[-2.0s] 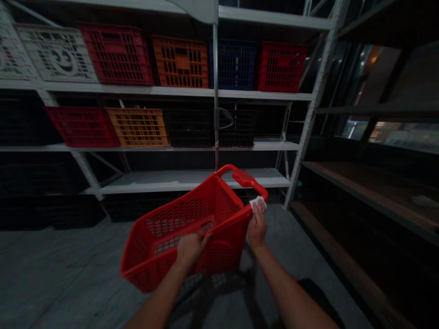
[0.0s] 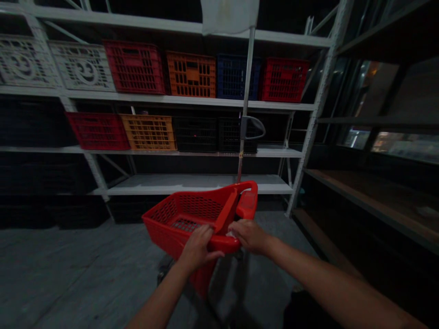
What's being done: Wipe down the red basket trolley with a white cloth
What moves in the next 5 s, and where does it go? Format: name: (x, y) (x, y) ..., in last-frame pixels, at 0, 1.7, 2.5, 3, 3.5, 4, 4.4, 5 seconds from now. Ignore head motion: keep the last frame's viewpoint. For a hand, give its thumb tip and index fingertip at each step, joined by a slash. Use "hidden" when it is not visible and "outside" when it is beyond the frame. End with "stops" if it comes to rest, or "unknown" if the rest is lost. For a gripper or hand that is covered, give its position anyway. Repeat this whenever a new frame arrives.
white cloth: (232, 235) hidden (229, 206) (226, 202) (235, 209) (205, 223) (239, 213) hidden
left hand: (223, 257)/(216, 231) (203, 245)/(198, 229) (199, 245)/(190, 237) (193, 242)/(187, 230) (177, 242)/(175, 229) (186, 238)/(182, 226) (179, 239)/(178, 227) (179, 220)/(171, 225)

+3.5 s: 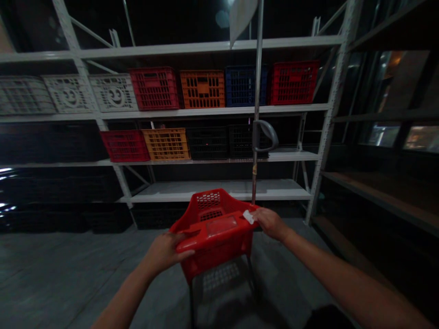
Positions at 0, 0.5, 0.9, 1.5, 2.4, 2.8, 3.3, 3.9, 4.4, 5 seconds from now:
red basket trolley with flag pole: (214, 236) (217, 236) (217, 236) (217, 233) (226, 238) (226, 235) (229, 236) (228, 235) (228, 236) (232, 233)
white cloth: (249, 217) (220, 231) (254, 221) hidden hidden (250, 227) (253, 183) (242, 174) (227, 177) (246, 230)
left hand: (194, 251)/(191, 237) (202, 246)/(198, 234) (196, 247)/(194, 234) (195, 228)/(188, 233) (188, 228)/(186, 230) (188, 225)/(186, 228) (225, 232)/(223, 226) (242, 256)/(234, 253) (227, 251)/(220, 250) (212, 243)/(209, 246)
right hand: (257, 219)/(250, 220) (219, 245)/(212, 241) (256, 227)/(250, 225) (231, 216)/(232, 218) (252, 233)/(255, 235) (258, 219)/(255, 226) (260, 188)/(256, 190) (243, 185)/(239, 188) (229, 184)/(225, 185) (251, 229)/(247, 232)

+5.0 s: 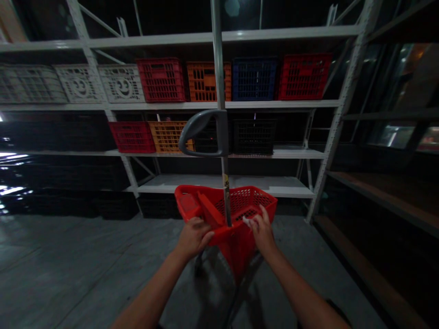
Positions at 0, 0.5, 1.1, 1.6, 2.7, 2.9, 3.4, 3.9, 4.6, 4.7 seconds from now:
red basket trolley with flag pole: (233, 224) (237, 219) (235, 221) (234, 226) (228, 241) (228, 243) (226, 242) (225, 241) (230, 237) (229, 237)
white cloth: (248, 222) (215, 228) (261, 201) (244, 220) (206, 219) (194, 210) (193, 215) (191, 222) (245, 234) (282, 230)
left hand: (214, 232)/(211, 235) (207, 230)/(207, 235) (213, 224)/(211, 226) (213, 234)/(198, 237) (187, 256)/(174, 251) (185, 257)/(172, 253) (185, 267)/(172, 262) (186, 259)/(174, 257) (191, 238)/(180, 242) (189, 235)/(177, 241)
right hand: (252, 222)/(248, 224) (217, 241)/(208, 227) (260, 215)/(256, 203) (247, 231)/(238, 220) (215, 233)/(203, 225) (197, 216)/(189, 214) unknown

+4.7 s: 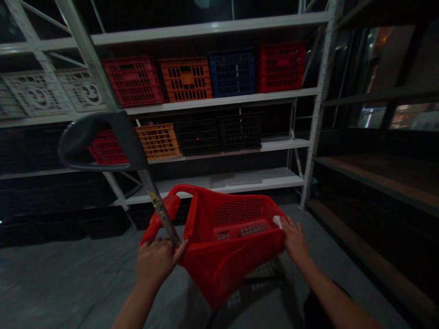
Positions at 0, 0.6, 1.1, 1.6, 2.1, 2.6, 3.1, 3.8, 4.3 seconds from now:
white cloth: (278, 221) (193, 237) (282, 220) (269, 238) (218, 280) (222, 287) (225, 292) (221, 286) (217, 295)
left hand: (182, 243)/(171, 251) (183, 241)/(170, 249) (183, 234)/(171, 240) (174, 250)/(157, 233) (219, 279)/(220, 274) (217, 294)/(222, 282) (221, 300)/(225, 284) (226, 290)/(208, 260) (211, 299)/(210, 290)
right hand: (288, 232)/(278, 219) (191, 255)/(183, 238) (293, 234)/(280, 221) (279, 246)/(276, 234) (233, 285)/(223, 268) (229, 200)/(231, 203) (223, 205)/(225, 206) (223, 291)/(215, 262) unknown

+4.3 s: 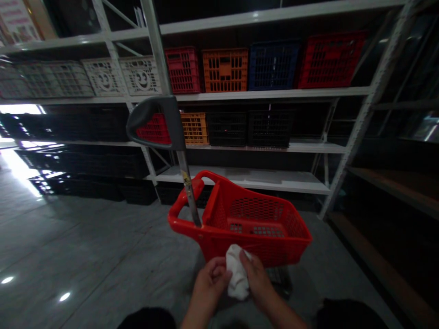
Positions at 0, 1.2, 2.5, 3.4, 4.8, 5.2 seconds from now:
white cloth: (237, 271) (227, 269) (216, 211) (219, 223) (223, 219) (287, 232)
left hand: (233, 273)/(230, 265) (217, 276)/(225, 258) (197, 224)/(189, 218) (204, 210)/(196, 212) (202, 204)/(194, 206) (201, 203)/(194, 205)

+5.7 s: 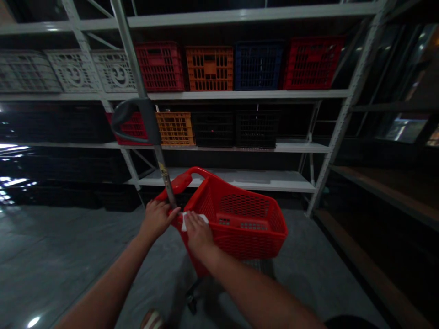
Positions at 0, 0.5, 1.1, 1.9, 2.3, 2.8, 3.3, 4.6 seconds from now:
red basket trolley with flag pole: (229, 223) (222, 221) (215, 217) (216, 216) (213, 216) (213, 216) (209, 222) (208, 226)
white cloth: (192, 221) (279, 230) (258, 254) (258, 240) (260, 238) (247, 255) (262, 215) (245, 257)
left hand: (180, 209)/(173, 212) (179, 205)/(171, 199) (248, 236)/(243, 240) (240, 237)/(236, 244) (238, 241)/(234, 247) (233, 244)/(230, 252) (224, 249)/(221, 257) (231, 270)/(225, 275)
right hand: (190, 229)/(186, 214) (284, 242)/(274, 226) (269, 258)/(256, 248) (264, 252)/(256, 239) (264, 251)/(256, 239) (254, 269)/(246, 255) (268, 223)/(261, 214) (255, 268)/(242, 258)

